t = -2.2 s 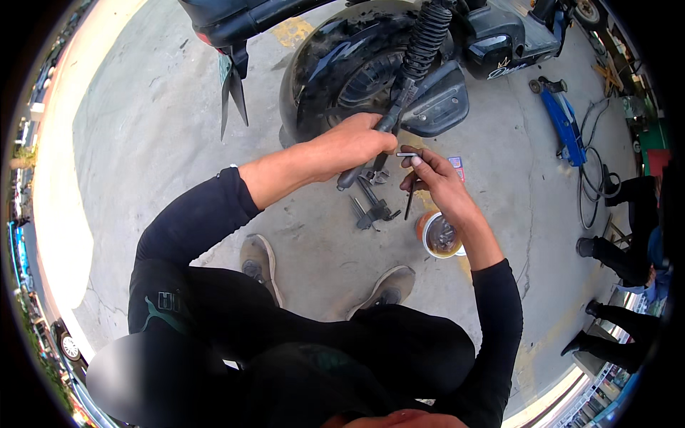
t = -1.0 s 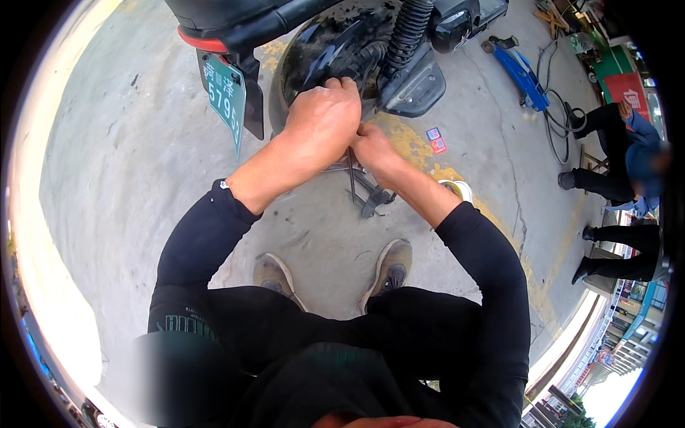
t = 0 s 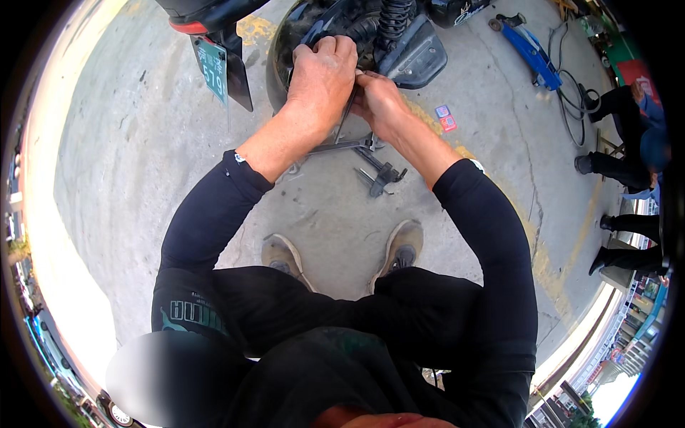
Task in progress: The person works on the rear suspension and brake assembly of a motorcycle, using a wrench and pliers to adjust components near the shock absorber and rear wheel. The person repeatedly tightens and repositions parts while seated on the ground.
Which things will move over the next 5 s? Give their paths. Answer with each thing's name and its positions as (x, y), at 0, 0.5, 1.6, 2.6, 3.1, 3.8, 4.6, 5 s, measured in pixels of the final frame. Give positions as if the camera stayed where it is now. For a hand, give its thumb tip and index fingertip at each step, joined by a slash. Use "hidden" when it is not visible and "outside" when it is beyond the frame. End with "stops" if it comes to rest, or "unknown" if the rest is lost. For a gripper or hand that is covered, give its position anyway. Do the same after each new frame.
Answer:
L-shaped hex key: (347, 110) (367, 106) (379, 83) (417, 60) (406, 54) (419, 70) (415, 66) (421, 74)
left hand: (335, 84)/(344, 43) (332, 82)/(353, 49) (330, 86)/(331, 73) (334, 84)/(331, 69) (329, 85)/(332, 69) (324, 87)/(326, 75) stops
right hand: (357, 72)/(342, 76) (379, 69)/(366, 76) (404, 57)/(392, 65) (422, 49)/(424, 57) (413, 46)/(402, 52) (431, 95)/(434, 100) (431, 87)/(444, 92) (442, 100)/(429, 114)

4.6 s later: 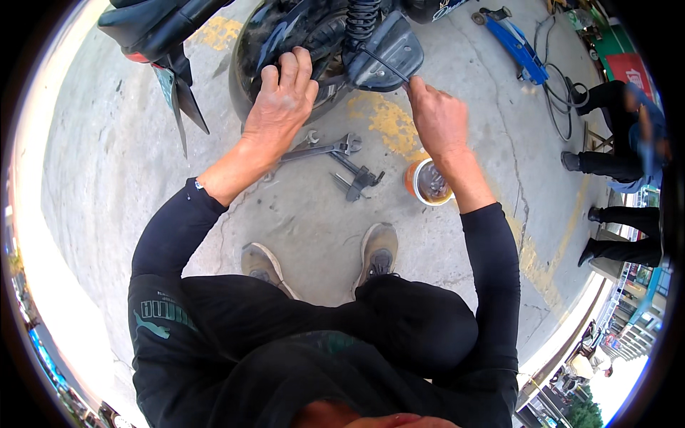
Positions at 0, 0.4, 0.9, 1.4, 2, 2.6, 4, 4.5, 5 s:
right hand: (405, 89)/(420, 94) (417, 103)/(404, 116) (431, 94)/(415, 116) (415, 106)/(414, 81) (412, 95)/(417, 90) (405, 98)/(415, 110) (406, 101)/(415, 97) (406, 93)/(395, 110) (411, 108)/(418, 79)

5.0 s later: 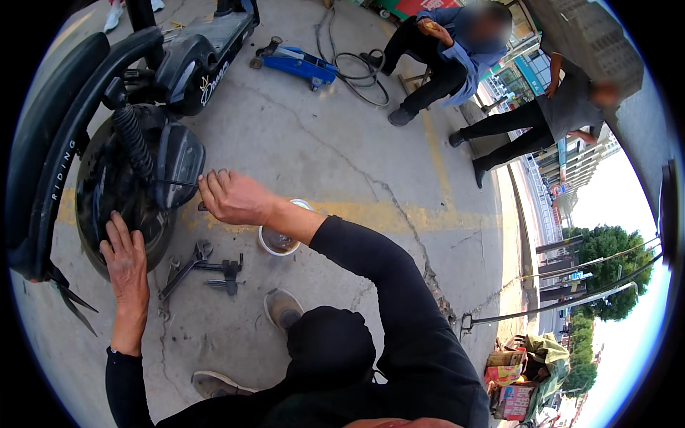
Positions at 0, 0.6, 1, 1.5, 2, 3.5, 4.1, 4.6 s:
L-shaped hex key: (180, 183) (182, 188) (189, 185) (183, 184) (194, 175) (197, 172) (199, 175) (186, 175)
left hand: (129, 243)/(127, 235) (125, 249)/(124, 235) (135, 242)/(132, 233) (134, 248)/(128, 240) (139, 244)/(131, 237) (145, 240)/(132, 223) (144, 243)/(129, 231) (138, 247)/(126, 237)
right hand: (213, 200)/(204, 174) (205, 176)/(215, 172) (216, 194)/(216, 182) (203, 211)/(208, 187) (221, 158)/(216, 187) (232, 173)/(223, 160) (227, 183)/(228, 175) (208, 174)/(217, 155)

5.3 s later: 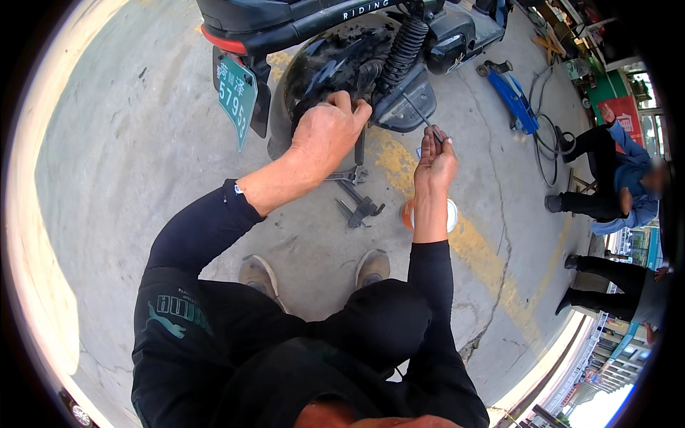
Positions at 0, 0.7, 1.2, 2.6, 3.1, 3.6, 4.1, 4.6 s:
L-shaped hex key: (421, 114) (371, 127) (383, 122) (406, 97) (406, 97) (407, 97) (407, 97) hidden
pliers with dark green handles: (362, 131) (321, 215) (321, 215) (321, 215) (321, 215) (324, 213) (325, 201) (355, 136)
left hand: (338, 119)/(343, 104) (320, 205)/(323, 186) (378, 134)/(370, 142) (309, 213)/(304, 204) (317, 182)/(327, 173) (311, 232)/(312, 211) (321, 219)/(308, 212) (334, 142)/(327, 130)
right hand: (450, 137)/(439, 129) (396, 99)/(389, 104) (394, 98)/(392, 102) (421, 86)/(411, 93) (418, 81)/(405, 94) (422, 86)/(411, 94) (436, 93)/(416, 100) (346, 138)/(347, 148)

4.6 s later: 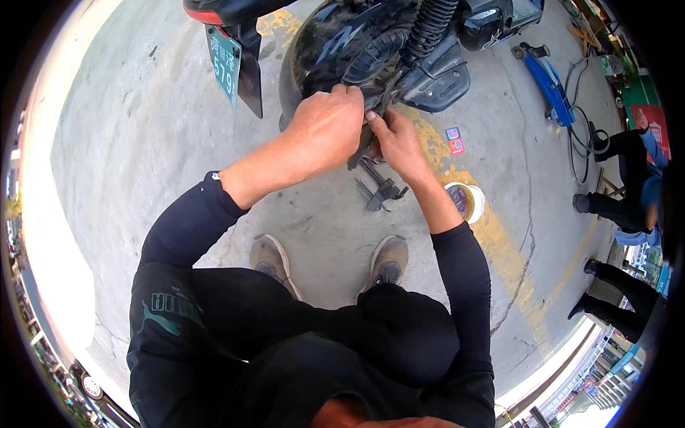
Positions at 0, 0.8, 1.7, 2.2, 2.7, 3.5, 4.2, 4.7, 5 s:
L-shaped hex key: hidden hidden (378, 91) (446, 71) (465, 92) (398, 88) (441, 55) (449, 67) (453, 66)
pliers with dark green handles: (376, 114) (384, 65) (371, 60) (358, 63) stops
left hand: (353, 119)/(345, 105) (359, 56)/(361, 43) (347, 92)/(373, 61) (345, 95)/(365, 77) (347, 96)/(363, 79) (350, 93)/(362, 77) (349, 94)/(359, 79) (348, 99)/(357, 86) (351, 98)/(363, 82)
right hand: (368, 114)/(369, 125) (376, 61)/(361, 72) (388, 72)/(377, 77) (443, 66)/(435, 72) (438, 76)/(434, 80) (427, 87)/(428, 86) (430, 52)/(442, 47) (477, 21)/(480, 16) (475, 27)/(481, 32)

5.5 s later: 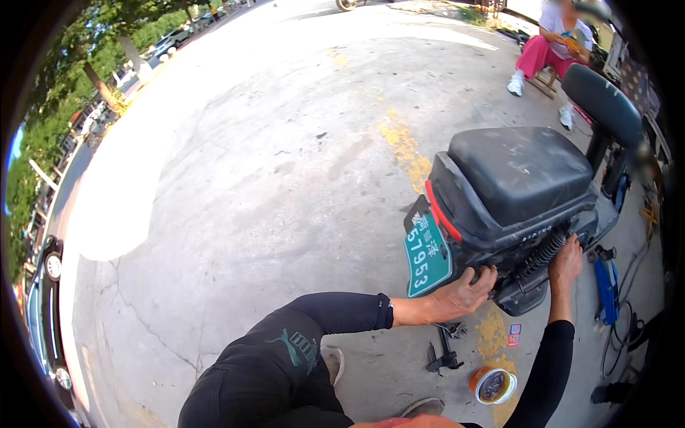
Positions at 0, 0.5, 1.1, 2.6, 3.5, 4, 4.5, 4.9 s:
L-shaped hex key: (538, 282) hidden hidden (547, 272) (540, 264) (551, 255) (562, 246) (551, 264)
pliers with dark green handles: (483, 275) (480, 273) (476, 280) (481, 262) (486, 261) (478, 269) (476, 264) (476, 301)
left hand: (476, 296)/(485, 276) (476, 293)/(483, 276) (471, 298)/(474, 284) (468, 285)/(480, 276) (473, 286)/(481, 278) (468, 288)/(475, 286) (468, 283)/(478, 273) (466, 275)/(479, 272)
right hand: (564, 244)/(569, 238) (563, 242)/(574, 232) (562, 240)/(576, 228) (521, 279)/(519, 280) (571, 230)/(576, 227) (582, 232)/(588, 220) (561, 241)/(565, 242) (544, 266)/(540, 272)

